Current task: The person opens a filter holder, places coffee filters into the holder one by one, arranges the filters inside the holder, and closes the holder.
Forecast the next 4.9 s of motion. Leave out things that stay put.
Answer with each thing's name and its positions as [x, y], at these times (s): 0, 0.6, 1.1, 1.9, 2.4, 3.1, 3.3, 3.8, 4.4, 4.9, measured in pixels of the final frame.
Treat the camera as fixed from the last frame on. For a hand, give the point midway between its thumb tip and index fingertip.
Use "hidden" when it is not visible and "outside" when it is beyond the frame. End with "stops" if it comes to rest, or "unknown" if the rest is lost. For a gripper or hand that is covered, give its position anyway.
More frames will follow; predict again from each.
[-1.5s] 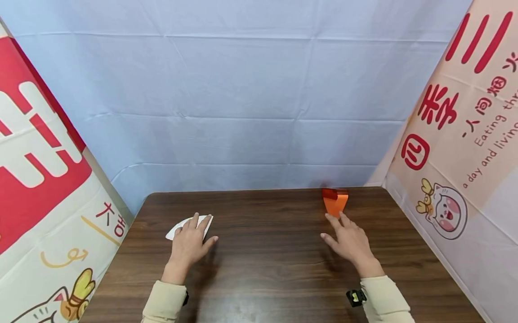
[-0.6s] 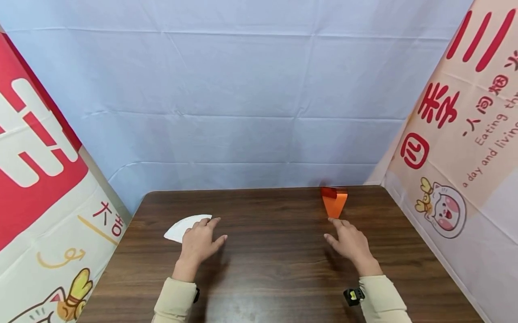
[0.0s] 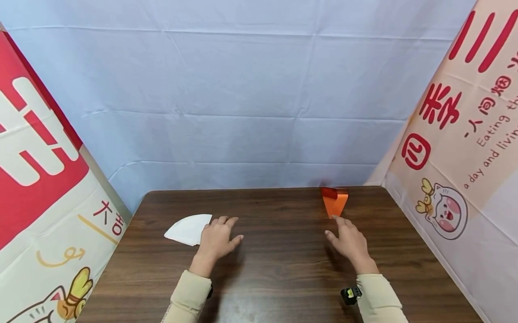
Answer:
left hand: [246, 227] [256, 228] [263, 229] [272, 229] [276, 225] [278, 220] [278, 219] [277, 220] [277, 215] [278, 208]
right hand: [335, 224] [340, 220] [343, 217] [346, 212] [348, 207] [345, 204] [345, 204] [343, 208] [343, 206] [345, 202]

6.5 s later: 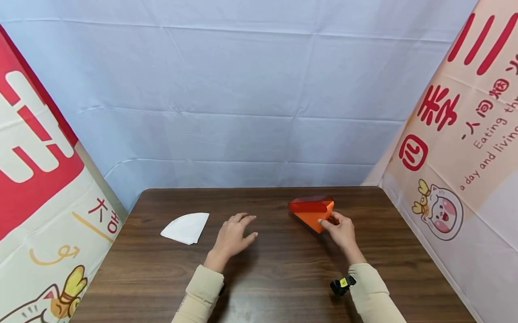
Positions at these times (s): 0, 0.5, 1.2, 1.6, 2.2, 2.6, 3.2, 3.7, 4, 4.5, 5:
orange filter holder with translucent lid: [313, 214] [301, 219] [288, 222] [284, 225] [278, 229] stops
left hand: [262, 225] [254, 227] [239, 231] [231, 232] [225, 238] [221, 240] [220, 242] [217, 239] [222, 240] [238, 236] [249, 234]
right hand: [327, 217] [317, 220] [305, 224] [300, 227] [296, 231] [293, 230] [295, 231] [297, 227] stops

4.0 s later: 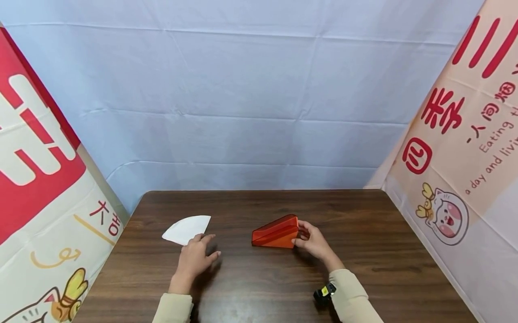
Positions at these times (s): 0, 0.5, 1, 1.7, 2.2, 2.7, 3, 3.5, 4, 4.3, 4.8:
left hand: [223, 243] [240, 240] [251, 237] [265, 235] [273, 231] [286, 227] [292, 224] [294, 221] [293, 221] [291, 221] [284, 218]

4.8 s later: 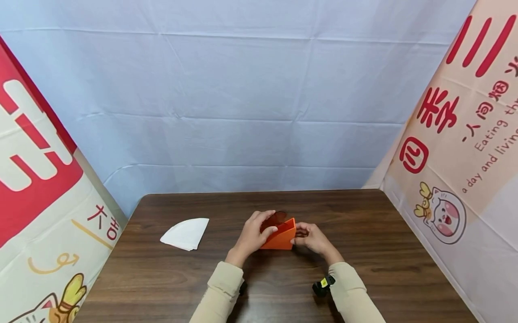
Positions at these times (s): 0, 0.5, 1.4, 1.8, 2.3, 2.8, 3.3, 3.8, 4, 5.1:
left hand: [282, 220] [279, 219] [273, 218] [267, 216] [252, 216] [240, 221] [230, 226] [230, 225] [229, 223] [209, 229]
right hand: [296, 235] [294, 235] [295, 225] stops

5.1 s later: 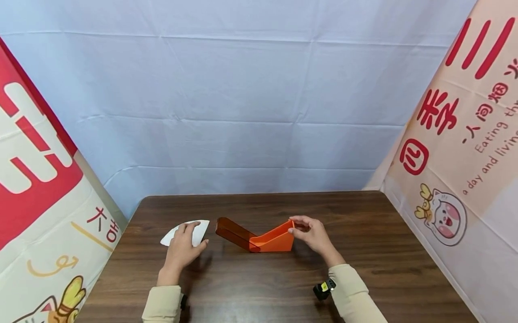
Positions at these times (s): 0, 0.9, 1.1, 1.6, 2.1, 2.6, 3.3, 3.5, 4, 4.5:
white paper coffee filter: [197, 230] [193, 234] [195, 234] [195, 234] [195, 234] [189, 234] stops
stack of white paper coffee filters: [197, 233] [193, 237] [195, 237] [195, 238] [195, 237] [188, 239] [189, 239] [188, 241] [188, 242] [191, 245]
left hand: [209, 231] [190, 230] [189, 230] [190, 231] [191, 234] [178, 238] [179, 242] [178, 244] [175, 243] [172, 238]

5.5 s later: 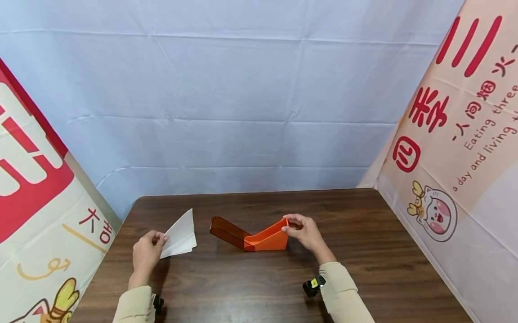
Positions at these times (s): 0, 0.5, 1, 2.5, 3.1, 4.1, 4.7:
white paper coffee filter: [180, 232] [184, 228] [187, 217] [212, 209] [217, 205] [232, 209] [246, 212]
left hand: [171, 237] [175, 236] [176, 225] [201, 216] [207, 211] [222, 212] [235, 216]

